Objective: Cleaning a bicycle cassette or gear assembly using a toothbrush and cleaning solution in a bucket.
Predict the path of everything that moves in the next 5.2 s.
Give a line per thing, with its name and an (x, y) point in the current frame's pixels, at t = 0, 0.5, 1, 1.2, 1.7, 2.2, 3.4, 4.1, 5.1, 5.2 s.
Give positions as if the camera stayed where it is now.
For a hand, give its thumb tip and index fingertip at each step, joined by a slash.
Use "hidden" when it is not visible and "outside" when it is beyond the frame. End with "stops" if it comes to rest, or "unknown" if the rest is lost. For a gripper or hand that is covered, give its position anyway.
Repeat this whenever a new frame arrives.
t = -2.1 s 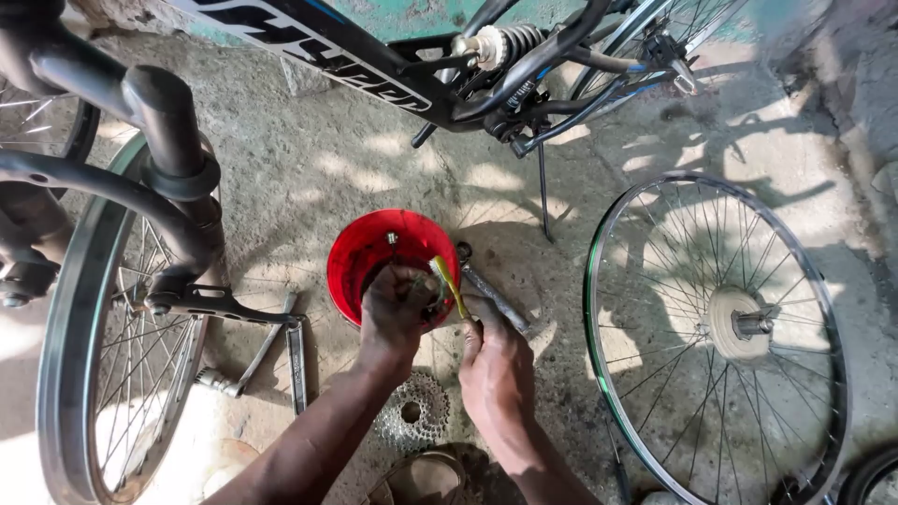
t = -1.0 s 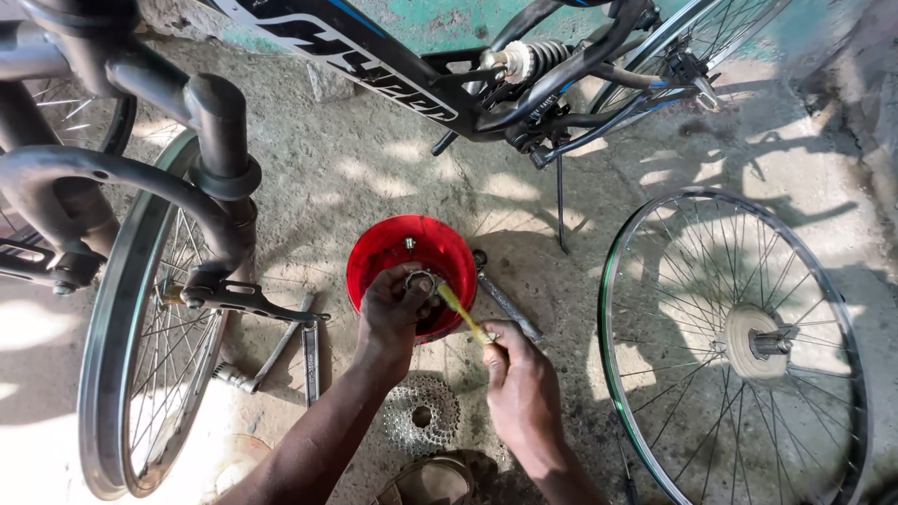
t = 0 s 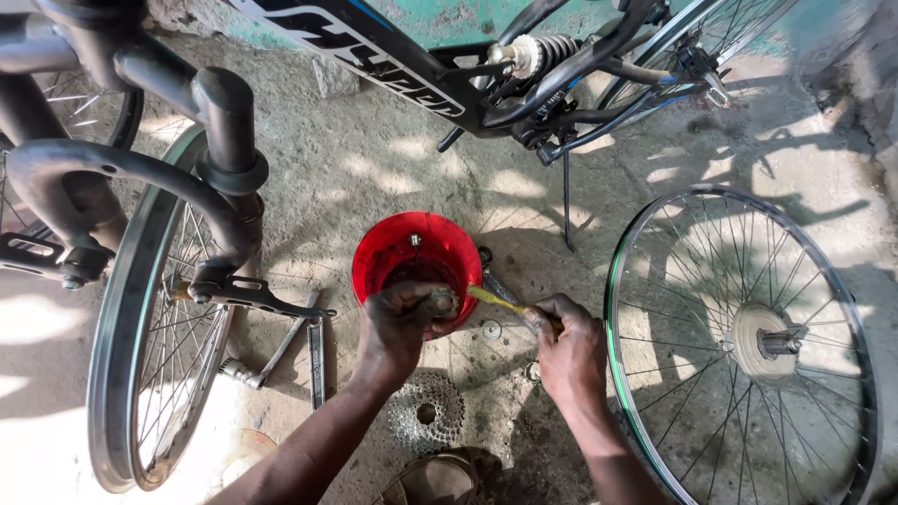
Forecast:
yellow toothbrush: (511, 306) (481, 310) (502, 318) (477, 313) (492, 308) (502, 304) (485, 311) (497, 303) (483, 316) (492, 314)
small metal sprocket: (441, 303) (448, 311) (437, 305) (453, 315) (447, 307) (441, 299) (446, 305) (450, 302) (442, 317) (449, 319)
left hand: (446, 299)/(450, 287) (460, 308)/(460, 300) (441, 298)/(442, 292) (465, 312)/(470, 305) (455, 304)/(454, 293) (432, 286)/(439, 286) (454, 297)/(461, 296) (458, 297)/(464, 299) (457, 324)/(463, 328) (460, 321)/(469, 325)
right hand: (520, 319)/(508, 319) (501, 319)/(497, 319) (524, 324)/(521, 323) (496, 315)/(493, 318) (541, 326)/(538, 329) (523, 312)/(519, 312) (502, 317)/(499, 322) (516, 309)/(513, 315) (502, 322)/(498, 325) (516, 320)/(510, 321)

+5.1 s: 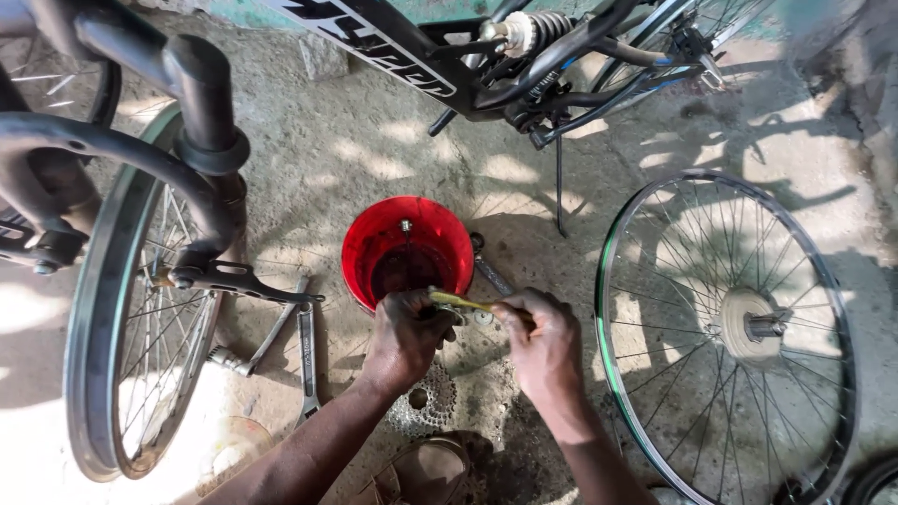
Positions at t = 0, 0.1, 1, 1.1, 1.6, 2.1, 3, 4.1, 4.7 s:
yellow toothbrush: (477, 306) (486, 304) (485, 307) (499, 312) (486, 312) (476, 325) (487, 321) (470, 313) (472, 316)
small metal sprocket: (436, 307) (443, 309) (439, 310) (441, 310) (441, 314) (446, 321) (456, 321) (438, 302) (444, 313)
left hand: (451, 315)/(457, 318) (455, 311)/(463, 315) (467, 308)/(468, 312) (466, 310)/(466, 315) (470, 325)/(471, 325) (473, 330)/(473, 328) (472, 333)/(472, 333) (453, 307)/(448, 312) (457, 315)/(452, 315)
right hand: (496, 312)/(493, 316) (511, 310)/(505, 312) (505, 311)/(502, 316) (514, 313)/(514, 318) (509, 308)/(510, 315) (498, 326)/(496, 327) (507, 313)/(509, 315) (482, 342)/(475, 356) (480, 360)/(473, 355)

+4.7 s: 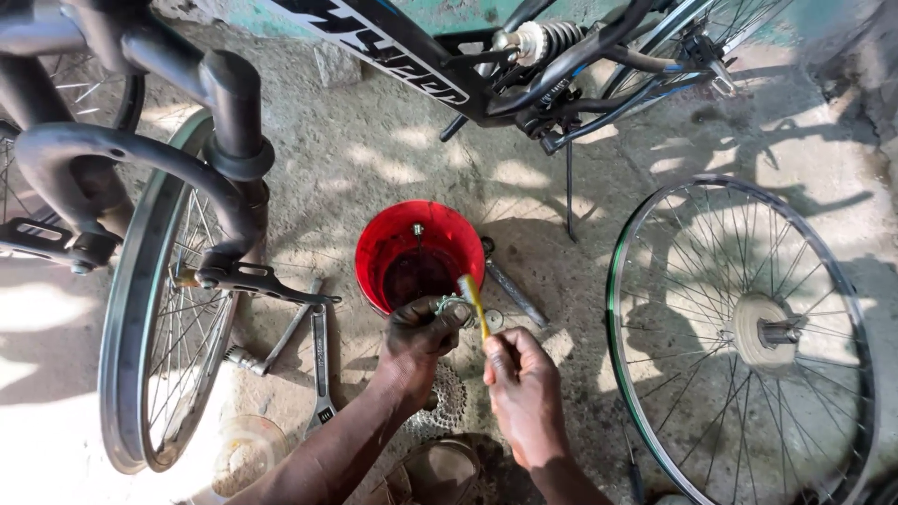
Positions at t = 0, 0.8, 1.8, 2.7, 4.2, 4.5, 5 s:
yellow toothbrush: (480, 313) (499, 280) (527, 311) (484, 316) outside outside outside
small metal sprocket: (453, 310) (469, 309) (456, 302) (474, 331) hidden outside outside
left hand: (466, 311)/(461, 312) (470, 302)/(480, 324) (456, 297)/(467, 312) (480, 320)/(462, 353) unknown
right hand: (488, 356)/(482, 351) (489, 319)/(491, 316) (555, 335)/(550, 317) (512, 329)/(509, 315) outside outside outside

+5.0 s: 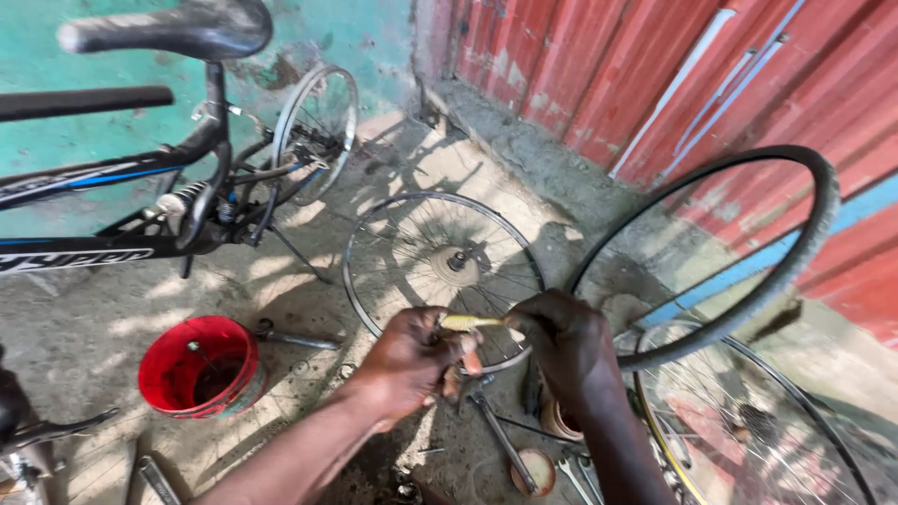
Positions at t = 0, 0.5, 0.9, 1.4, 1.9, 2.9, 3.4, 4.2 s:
left hand: (470, 338)/(477, 339) (462, 343)/(471, 353) (464, 344)/(470, 354) (460, 329)/(464, 343) (465, 333)/(470, 358) (465, 338)/(466, 351) (465, 334)/(468, 351) (457, 346)/(446, 363)
right hand: (519, 319)/(508, 319) (514, 321)/(510, 326) (495, 321)/(494, 320) (515, 313)/(516, 312) (522, 316)/(510, 312) (501, 312)/(505, 314) (516, 304)/(513, 305) (518, 303)/(516, 308)

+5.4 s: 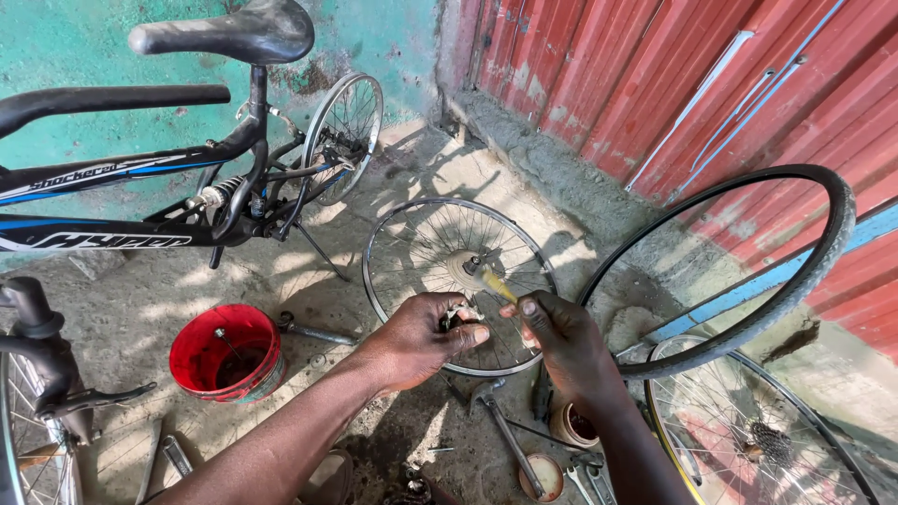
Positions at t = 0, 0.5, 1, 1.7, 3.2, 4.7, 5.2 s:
yellow toothbrush: (507, 292) (503, 314) (508, 317) (489, 321) (518, 309) (501, 320) (540, 305)
left hand: (491, 322)/(474, 334) (473, 326)/(478, 319) (480, 325)/(493, 308) (481, 334)/(494, 318) (477, 331)/(489, 306) (478, 334)/(494, 312) (470, 321)/(488, 297)
right hand: (531, 297)/(510, 321) (524, 305)/(517, 322) (523, 315)/(525, 322) (506, 315)/(503, 319) (538, 304)/(534, 307) (522, 316)/(516, 317) (552, 303)/(547, 303)

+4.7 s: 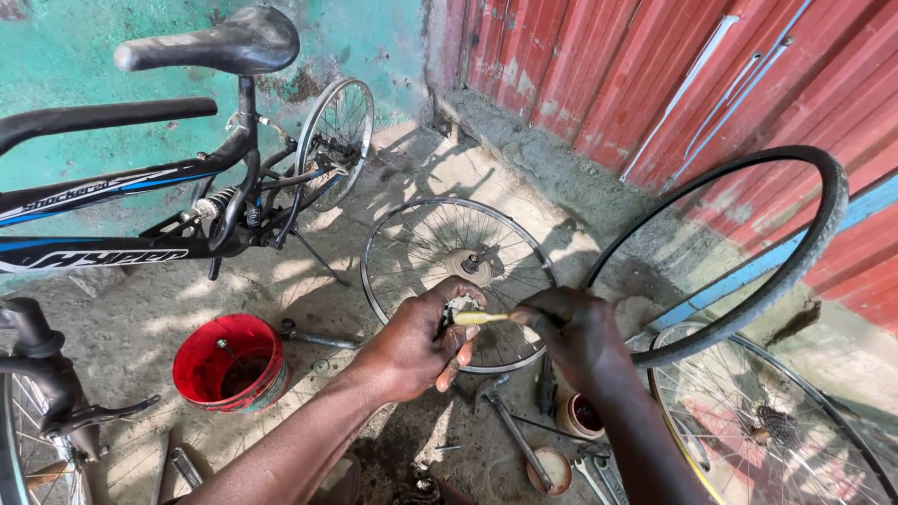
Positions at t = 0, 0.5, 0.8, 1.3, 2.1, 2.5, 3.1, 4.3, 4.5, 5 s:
yellow toothbrush: (494, 317) (531, 300) (530, 297) (485, 311) (506, 301) (515, 294) (507, 304) (542, 288) (502, 314) (546, 297)
small metal sprocket: (463, 309) (453, 298) (453, 300) (456, 296) (452, 295) (447, 290) (448, 301) (466, 311) (473, 315) (473, 320)
left hand: (472, 333)/(486, 310) (462, 320)/(479, 295) (461, 319)/(479, 294) (468, 320)/(486, 296) (462, 302)/(473, 277) (460, 302)/(474, 274) (458, 314)/(474, 289) (469, 314)/(478, 312) (468, 319)/(481, 315) (467, 322)/(477, 322)
right hand: (514, 312)/(509, 313) (544, 298)/(539, 298) (549, 296)/(548, 296) (509, 312)/(504, 314) (525, 299)/(515, 308) (541, 295)/(532, 303) (528, 295)/(525, 301) (565, 291)/(559, 293) (524, 313)/(523, 315) (572, 302)/(567, 309)

